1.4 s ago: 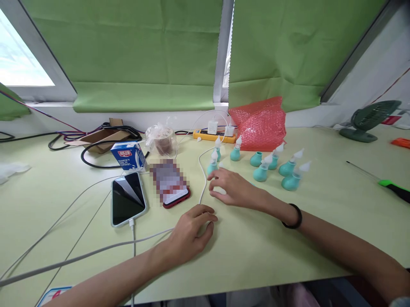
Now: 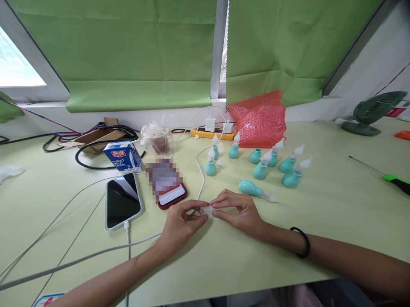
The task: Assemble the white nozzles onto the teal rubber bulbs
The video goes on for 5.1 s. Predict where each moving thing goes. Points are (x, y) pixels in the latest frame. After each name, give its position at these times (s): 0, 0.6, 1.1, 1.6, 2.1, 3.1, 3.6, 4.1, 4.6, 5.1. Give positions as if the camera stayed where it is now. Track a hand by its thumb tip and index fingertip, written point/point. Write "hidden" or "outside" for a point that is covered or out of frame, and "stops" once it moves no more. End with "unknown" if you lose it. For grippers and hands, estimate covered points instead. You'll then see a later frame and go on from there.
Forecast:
clear plastic connector: (206, 211) (210, 210) (216, 213) (216, 215) (212, 211) (212, 215) (208, 216) (210, 214) (206, 201) (212, 202)
teal rubber bulb: (255, 156) (255, 156) (255, 156) (255, 156) (255, 156) (255, 156) (255, 156) (236, 179) (213, 206) (214, 212)
left hand: (208, 217)/(209, 207) (208, 217)/(210, 209) (210, 219)/(214, 217) (209, 221)/(216, 221) (211, 221)/(211, 205) (213, 223)/(211, 214) (210, 222)/(202, 220) (212, 222)/(213, 212) (204, 208)/(203, 199) (211, 216)/(208, 203)
right hand: (215, 213)/(211, 210) (215, 216)/(210, 207) (210, 224)/(207, 214) (211, 223)/(207, 219) (215, 221)/(207, 209) (216, 225)/(207, 207) (253, 146)/(263, 146) unknown

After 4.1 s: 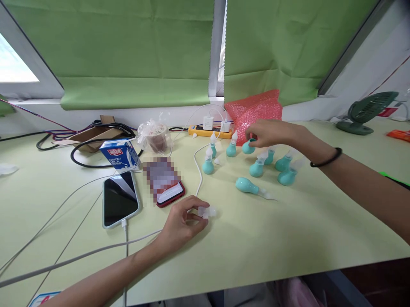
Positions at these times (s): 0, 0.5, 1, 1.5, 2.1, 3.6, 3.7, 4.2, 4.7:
clear plastic connector: (208, 211) (203, 199) (209, 200) (214, 195) (212, 208) (207, 208) (207, 207) (206, 207) (207, 210)
teal rubber bulb: (232, 177) (210, 204) (211, 209) (192, 209) (193, 215) (189, 214) stops
white nozzle tip: (218, 161) (218, 161) (218, 161) (218, 161) (218, 161) (218, 163) (221, 163) (218, 199) (216, 205)
left hand: (209, 219)/(210, 209) (201, 206)/(201, 197) (208, 213)/(205, 201) (197, 215)/(201, 202) (209, 216)/(206, 210) (204, 215)/(203, 207) (204, 214)/(203, 206) (204, 214)/(203, 209) (206, 214)/(205, 213)

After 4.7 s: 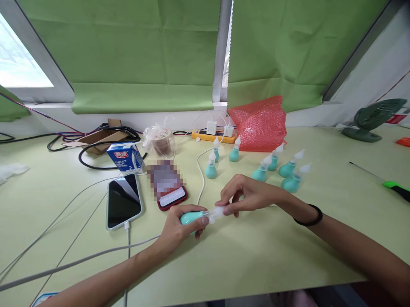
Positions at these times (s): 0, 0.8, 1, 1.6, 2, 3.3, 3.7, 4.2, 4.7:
clear plastic connector: (210, 215) (207, 212) (206, 209) (229, 154) stops
teal rubber bulb: (192, 219) (189, 221) (189, 218) (227, 162) stops
white nozzle tip: (219, 211) (215, 207) (214, 202) (232, 149) stops
teal rubber bulb: (259, 175) (259, 175) (259, 175) (259, 175) (259, 175) (259, 175) (264, 185) (236, 213) (236, 208)
clear plastic connector: (264, 166) (264, 166) (264, 166) (264, 166) (264, 166) (264, 166) (267, 178) (239, 206) (240, 201)
white nozzle tip: (268, 160) (268, 160) (268, 160) hidden hidden hidden (269, 174) (243, 201) (244, 197)
left hand: (209, 219)/(208, 218) (206, 218)/(203, 213) (204, 219)/(203, 203) (203, 215)/(210, 208) (203, 216)/(211, 209) (205, 222)/(215, 217) (222, 230)/(230, 214) (240, 210)/(239, 201) (239, 207)/(238, 199)
right hand: (226, 216)/(218, 214) (218, 211)/(214, 210) (219, 201)/(214, 199) (231, 143)/(240, 152) (247, 180)/(258, 180) (256, 158)/(253, 147) (263, 183)/(269, 181) (241, 196)/(247, 208) (243, 185)/(254, 200)

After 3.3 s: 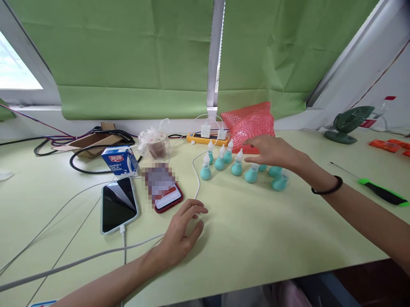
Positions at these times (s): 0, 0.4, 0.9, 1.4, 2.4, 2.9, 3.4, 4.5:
teal rubber bulb: (251, 176) (252, 182) (225, 209) (225, 206) (218, 206) (215, 202) (217, 209) (235, 211)
clear plastic connector: (255, 167) (256, 178) (232, 204) (233, 199) (228, 201) (222, 195) (217, 194) (230, 194)
white nozzle tip: hidden (258, 174) (236, 200) (236, 196) (234, 198) (235, 187) (231, 190) (228, 186)
left hand: (200, 221)/(210, 216) (216, 228)/(223, 212) (233, 208)/(231, 200) (231, 206)/(231, 198) (229, 205)/(225, 195) (225, 198)/(221, 193) (220, 193)/(213, 193) (227, 200)/(223, 200)
right hand: (247, 159)/(244, 149) (253, 182)/(258, 180) (233, 195)/(239, 206) (235, 185)/(246, 199) (231, 198)/(228, 204) (232, 190)/(228, 185) (229, 192)/(225, 182) (231, 208)/(229, 206)

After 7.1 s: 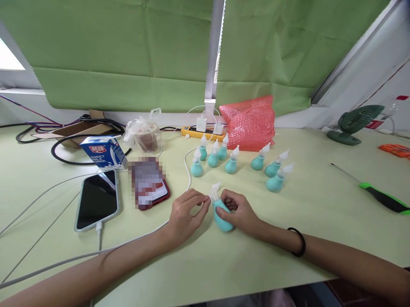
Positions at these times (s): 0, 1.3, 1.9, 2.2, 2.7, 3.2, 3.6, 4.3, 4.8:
teal rubber bulb: (223, 217) (224, 216) (225, 216) (233, 212) (237, 209) (228, 226) (228, 232) (230, 189) (228, 187)
clear plastic connector: (215, 196) (214, 195) (213, 196) (215, 194) (220, 192) (207, 218) (209, 218) (202, 187) (201, 189)
left hand: (209, 203)/(213, 204) (208, 200)/(212, 202) (207, 202)/(208, 205) (209, 198)/(208, 202) (202, 196)/(203, 201) (220, 217)/(204, 225) (223, 217)/(200, 232) (201, 192)/(203, 184) (199, 192)/(203, 184)
right hand: (216, 211)/(224, 209) (216, 208)/(226, 208) (217, 208)/(225, 208) (224, 201)/(229, 202) (229, 196)/(228, 196) (219, 229)/(219, 226) (222, 236)/(218, 231) (229, 188)/(227, 184) (226, 183)/(225, 179)

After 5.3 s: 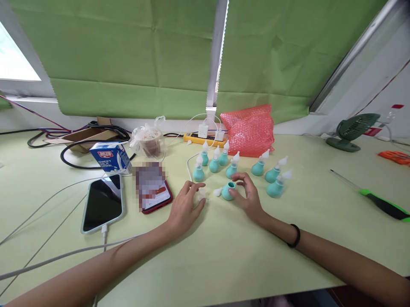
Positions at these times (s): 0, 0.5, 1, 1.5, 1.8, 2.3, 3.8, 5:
teal bulb with clear connector: (232, 171) (231, 171) (243, 206) (230, 224) (235, 214) (231, 210) (233, 216) (229, 215)
white nozzle tip: (236, 158) (236, 157) (234, 201) (205, 209) (203, 200) hidden hidden hidden
left hand: (202, 199)/(205, 187) (201, 200)/(207, 191) (212, 219)/(208, 210) (209, 195)/(201, 222) (209, 203)/(206, 199) (217, 214)/(210, 210) (219, 210)/(220, 213) (203, 201)/(206, 204)
right hand: (230, 188)/(233, 179) (233, 175)/(229, 164) (232, 210)/(231, 210) (228, 229)/(221, 233) (229, 217)/(224, 209) (222, 213)/(220, 201) (223, 215)/(228, 209) (219, 218)/(218, 207)

